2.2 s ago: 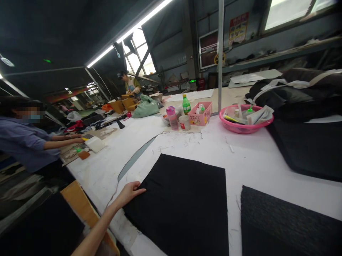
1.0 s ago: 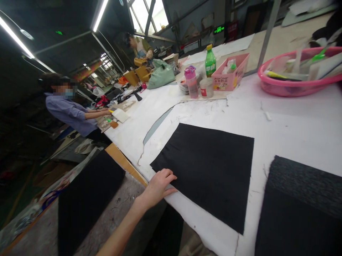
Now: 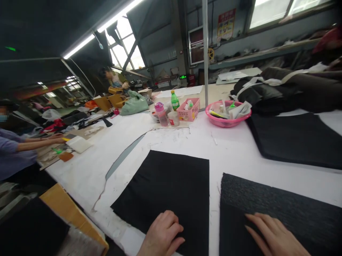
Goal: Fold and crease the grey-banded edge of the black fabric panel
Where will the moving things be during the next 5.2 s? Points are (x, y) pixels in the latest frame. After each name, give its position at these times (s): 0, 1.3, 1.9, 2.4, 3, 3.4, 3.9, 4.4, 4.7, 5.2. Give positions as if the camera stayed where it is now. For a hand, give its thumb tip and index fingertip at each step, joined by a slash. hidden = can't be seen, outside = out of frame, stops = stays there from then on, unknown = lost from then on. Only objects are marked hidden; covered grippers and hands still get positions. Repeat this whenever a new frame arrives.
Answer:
black fabric panel with grey band: (278, 226) outside outside outside (298, 249) (292, 240) (294, 240) (294, 241) (295, 242) (300, 247)
left hand: (183, 241)/(183, 233) (234, 219)/(240, 210) (236, 215)/(234, 215) (236, 216)/(234, 213) (233, 206)/(232, 206) (229, 206)/(230, 208) (228, 207)/(230, 207) (228, 208)/(230, 207) (227, 208)/(230, 207) (229, 210)/(235, 204)
right hand: (249, 227)/(243, 214) (248, 219)/(245, 217) (274, 230)/(287, 235) outside (247, 213)/(240, 208) (252, 215)/(238, 207) stops

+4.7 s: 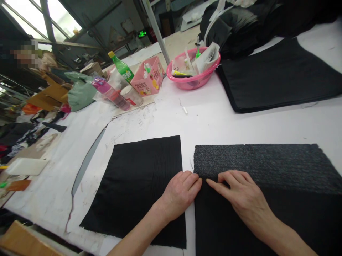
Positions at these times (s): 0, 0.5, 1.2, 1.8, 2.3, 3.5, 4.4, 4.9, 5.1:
black fabric panel with grey band: (266, 206) (270, 211) (273, 213) (274, 215) (275, 215) (277, 220) (276, 222) (278, 224) (275, 223)
left hand: (198, 186)/(203, 182) (200, 188)/(206, 179) (202, 194)/(207, 184) (202, 195)/(211, 182) (206, 194)/(217, 181) (224, 197)/(238, 186) (241, 200)/(259, 189) (254, 203)/(274, 191) (258, 204)/(276, 193)
right hand: (222, 184)/(209, 181) (221, 185)/(209, 181) (221, 186)/(209, 183) (233, 186)/(221, 184) (238, 187)/(226, 184) (267, 195)/(249, 188) (295, 199)/(273, 190) (307, 201)/(283, 191) (319, 202)/(293, 193)

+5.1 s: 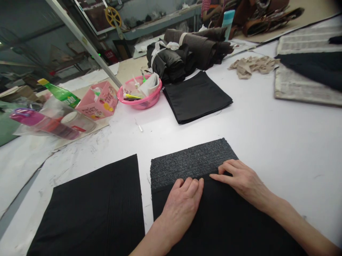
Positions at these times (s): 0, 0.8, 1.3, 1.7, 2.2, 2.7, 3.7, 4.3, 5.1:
left hand: (195, 193)/(204, 180) (203, 190)/(213, 177) (208, 188)/(218, 175) (213, 187)/(221, 174) (216, 186)/(224, 173) (225, 184)/(230, 173) (228, 184)/(234, 171) (234, 183)/(239, 172) (231, 188)/(236, 178)
right hand: (222, 177)/(211, 176) (233, 173)/(221, 173) (242, 171)/(229, 171) (244, 171)/(231, 170) (247, 172)/(232, 170) (249, 172)/(233, 169) (251, 170)/(242, 170) (252, 171)/(242, 169) (248, 172)/(238, 170)

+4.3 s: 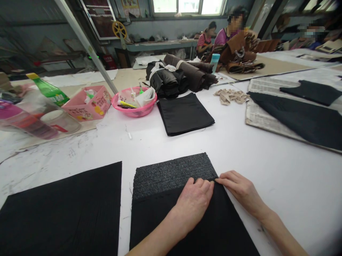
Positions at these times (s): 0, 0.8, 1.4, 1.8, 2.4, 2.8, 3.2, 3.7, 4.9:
left hand: (209, 193)/(214, 184) (207, 198)/(211, 188) (206, 198)/(209, 190) (204, 197)/(209, 186) (205, 196)/(210, 185) (207, 195)/(211, 185) (208, 194)/(214, 182) (210, 192)/(214, 183) (214, 192)/(219, 180)
right hand: (224, 183)/(217, 181) (221, 183)/(213, 181) (218, 180)/(214, 180) (219, 182)/(211, 182) (220, 183)/(212, 182) (224, 182)/(216, 181) (225, 182)/(217, 181) (226, 181)/(219, 179) (231, 183)/(222, 177)

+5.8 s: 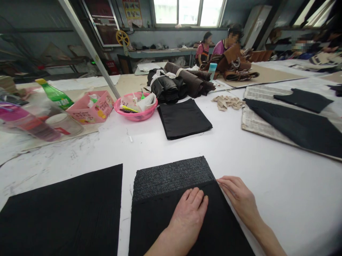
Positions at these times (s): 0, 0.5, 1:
left hand: (204, 210)/(208, 197) (197, 222)/(202, 207) (213, 197)/(213, 195)
right hand: (222, 185)/(217, 181) (215, 185)/(215, 186) (217, 194)/(217, 192)

